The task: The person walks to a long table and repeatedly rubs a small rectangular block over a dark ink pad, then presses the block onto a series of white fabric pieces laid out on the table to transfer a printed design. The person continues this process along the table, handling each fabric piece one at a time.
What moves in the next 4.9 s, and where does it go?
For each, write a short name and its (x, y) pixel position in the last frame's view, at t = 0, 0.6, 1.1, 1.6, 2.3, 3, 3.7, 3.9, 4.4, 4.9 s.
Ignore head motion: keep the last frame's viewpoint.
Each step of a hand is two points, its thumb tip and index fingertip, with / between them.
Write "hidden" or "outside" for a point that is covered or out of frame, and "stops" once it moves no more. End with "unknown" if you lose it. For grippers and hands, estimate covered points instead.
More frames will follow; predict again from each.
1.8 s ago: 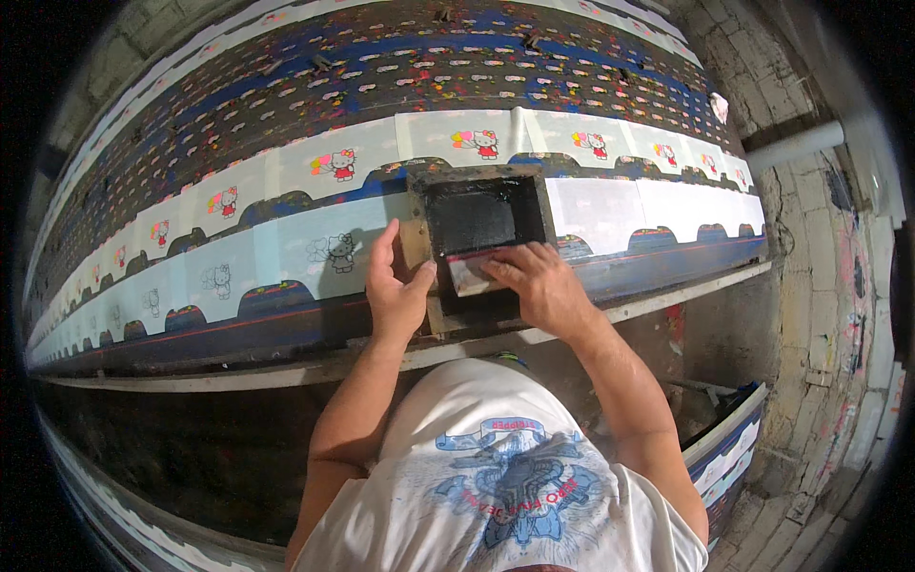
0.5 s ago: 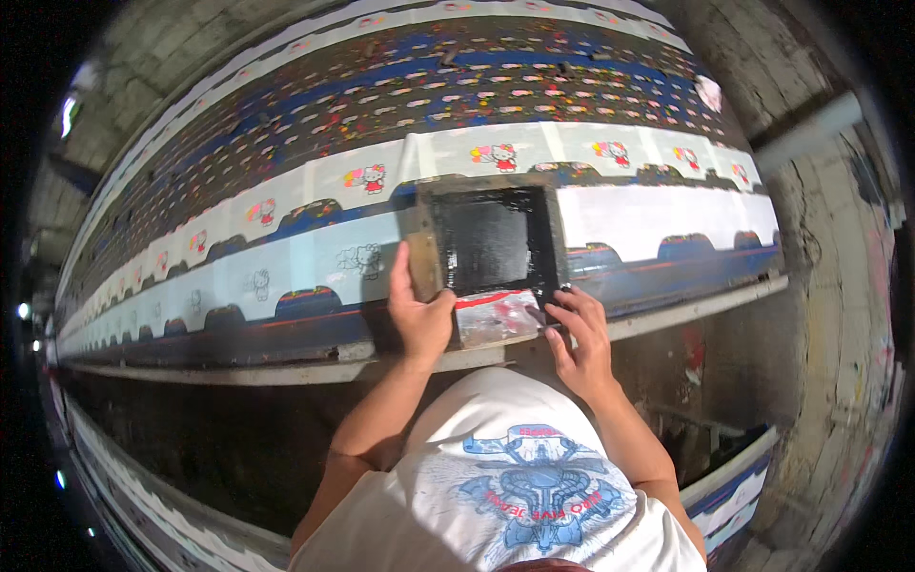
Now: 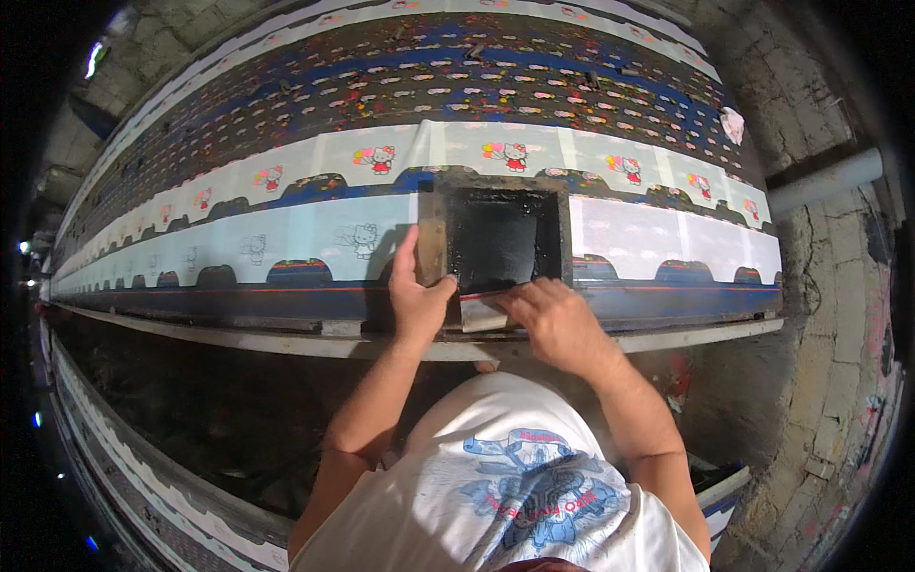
wooden screen-printing frame with black ink: (499, 255) (501, 262) (499, 262) (518, 258) (627, 258) (635, 261) (629, 265) (625, 263) (694, 265) (709, 266)
silver squeegee block with red stripe: (496, 310) (504, 230) (492, 314) (519, 316) (636, 311) (641, 233) (637, 307) (639, 311) (696, 309) (725, 306)
left hand: (451, 274)/(417, 228) (445, 264)/(422, 224) (451, 271)/(422, 228) (470, 281)/(434, 222) (585, 282)/(556, 226) (590, 276)/(563, 231) (591, 276)/(563, 231) (589, 281)/(560, 229) (658, 280)/(641, 230) (684, 281)/(666, 236)
right hand: (525, 322)/(507, 299) (534, 245)/(505, 224) (517, 336)/(495, 308) (572, 327)/(580, 302) (649, 334)/(649, 311) (662, 239)/(648, 228) (655, 326)/(641, 300) (652, 335)/(651, 310) (719, 321)/(723, 304) (729, 327)/(731, 311)

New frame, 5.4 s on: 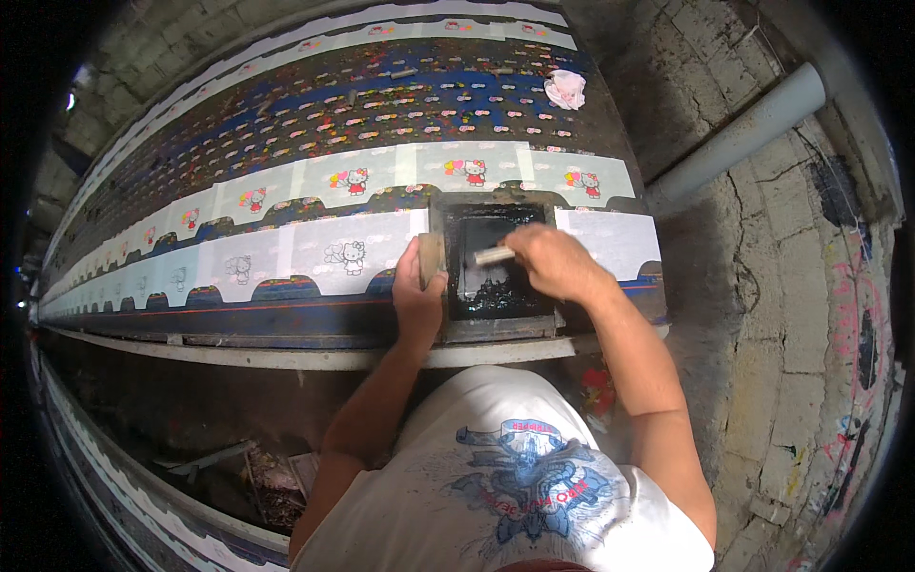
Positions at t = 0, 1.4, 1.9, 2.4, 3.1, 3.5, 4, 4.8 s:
wooden screen-printing frame with black ink: (497, 266) (558, 266) (608, 263) (610, 264) (609, 267) (609, 267) (508, 250) (517, 418)
silver squeegee block with red stripe: (503, 253) (563, 317) (621, 308) (624, 274) (618, 280) (625, 308) (532, 288) (570, 405)
left hand: (443, 274)/(413, 238) (512, 287)/(474, 234) (572, 283)/(539, 234) (573, 273)/(541, 234) (571, 274)/(541, 241) (572, 280)/(540, 235) (531, 332)/(452, 345) (589, 458)/(550, 512)
right hand: (532, 261)/(517, 252) (602, 326)/(606, 302) (637, 336)/(635, 314) (644, 274)/(630, 266) (634, 294)/(619, 276) (636, 333)/(630, 307) (736, 248)/(738, 229) (655, 207)/(645, 202)

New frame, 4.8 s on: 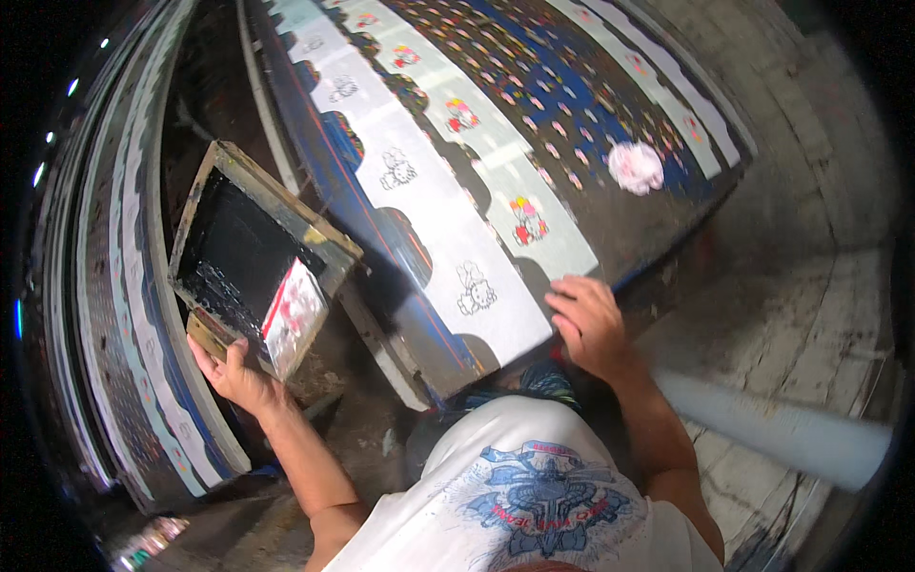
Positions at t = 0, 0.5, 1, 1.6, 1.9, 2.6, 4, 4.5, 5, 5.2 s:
wooden screen-printing frame with black ink: (257, 260) (349, 304) (493, 230) (616, 160) (691, 165) (752, 135) (752, 143) (728, 125) (703, 123) (710, 120)
silver squeegee block with red stripe: (293, 316) (421, 347) (563, 278) (651, 220) (714, 213) (762, 167) (758, 144) (731, 120) (712, 118) (717, 114)
left hand: (240, 342)/(193, 325) (359, 397)/(286, 403) (504, 313)/(411, 317) (605, 205)/(540, 170) (687, 190)/(645, 153) (742, 144)/(717, 109) (766, 178)/(766, 199) (746, 154)/(753, 179) (725, 145)/(727, 168) (722, 143)/(723, 166)
right hand: (557, 319)/(549, 298) (569, 262)/(553, 253) (631, 223)/(621, 215) (695, 219)/(690, 209) (741, 201)/(738, 193) (783, 157)/(773, 144) (744, 110)/(736, 104) (711, 89)/(703, 89) (691, 90)/(681, 92) (703, 88)/(701, 87)

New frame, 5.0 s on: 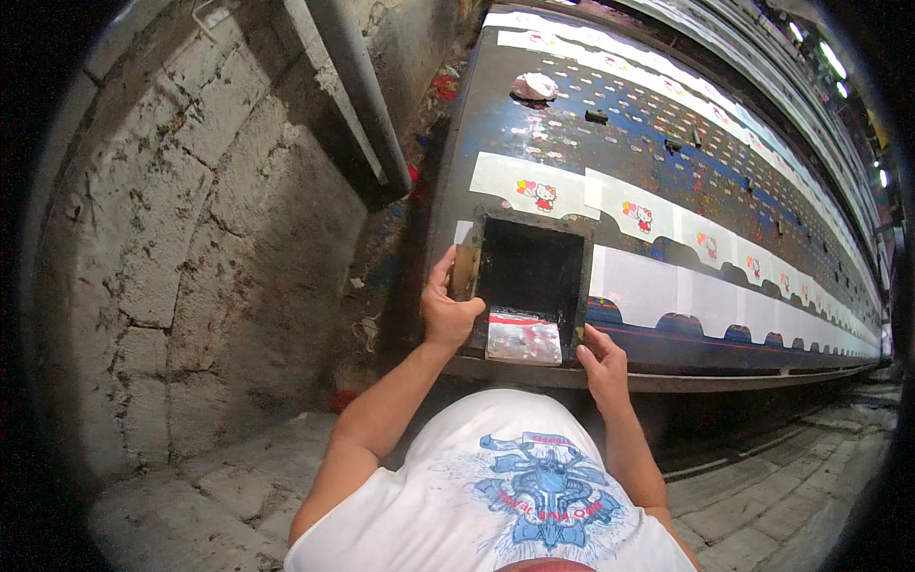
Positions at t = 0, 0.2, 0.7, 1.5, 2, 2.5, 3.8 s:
wooden screen-printing frame with black ink: (529, 286) (530, 285) (529, 284) (523, 296) (523, 288) (607, 299) (633, 311)
silver squeegee block with red stripe: (523, 339) (527, 339) (524, 330) (526, 271) (514, 333) (607, 347) (644, 270)
left hand: (478, 298)/(456, 247) (483, 299)/(461, 249) (483, 301)/(460, 253) (473, 289)/(455, 252) (475, 298)/(452, 247) (565, 317)/(545, 263) (593, 308)/(574, 269)
right hand: (578, 349)/(582, 325) (576, 355)/(583, 330) (542, 353)/(527, 327) (552, 289)/(529, 265) (533, 354)/(519, 331) (626, 368)/(624, 350) (660, 282)/(647, 265)

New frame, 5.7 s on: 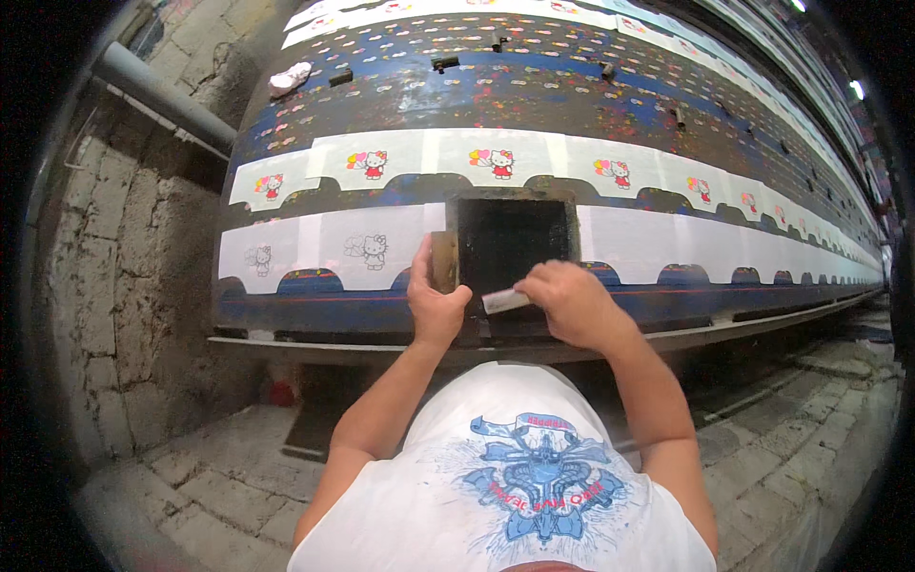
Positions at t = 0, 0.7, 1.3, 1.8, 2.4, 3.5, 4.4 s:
wooden screen-printing frame with black ink: (515, 266) (512, 263) (511, 256) (615, 258) (629, 259) (632, 259) (711, 258)
silver squeegee block with red stripe: (515, 297) (506, 264) (509, 315) (623, 312) (643, 297) (640, 303) (723, 299)
left hand: (461, 281)/(430, 232) (461, 273)/(432, 231) (461, 283)/(427, 227) (576, 283)/(546, 227) (589, 281)/(562, 229) (593, 278)/(565, 231) (686, 282)/(666, 238)
right hand: (546, 299)/(523, 285) (538, 279)/(510, 257) (536, 333)/(522, 312) (645, 328)/(639, 311) (666, 302)/(652, 287) (661, 314)/(655, 295) (735, 311)/(741, 298)

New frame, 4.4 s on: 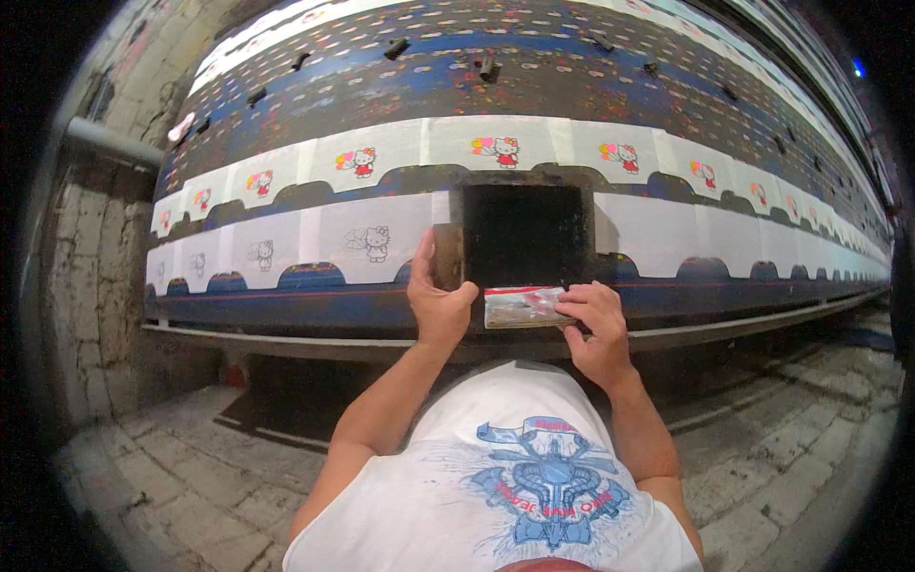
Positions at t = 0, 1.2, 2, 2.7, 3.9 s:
wooden screen-printing frame with black ink: (522, 249) (523, 257) (568, 239) (649, 256) (654, 255)
silver squeegee block with red stripe: (525, 307) (522, 257) (578, 302) (664, 306) (661, 288)
left hand: (466, 283)/(432, 229) (477, 281)/(440, 232) (519, 272)/(483, 217) (610, 281)/(580, 230) (616, 272)/(585, 232)
right hand: (561, 325)/(558, 307) (556, 269)/(524, 250) (600, 321)/(596, 304) (679, 319)/(675, 306) (680, 297)/(664, 283)

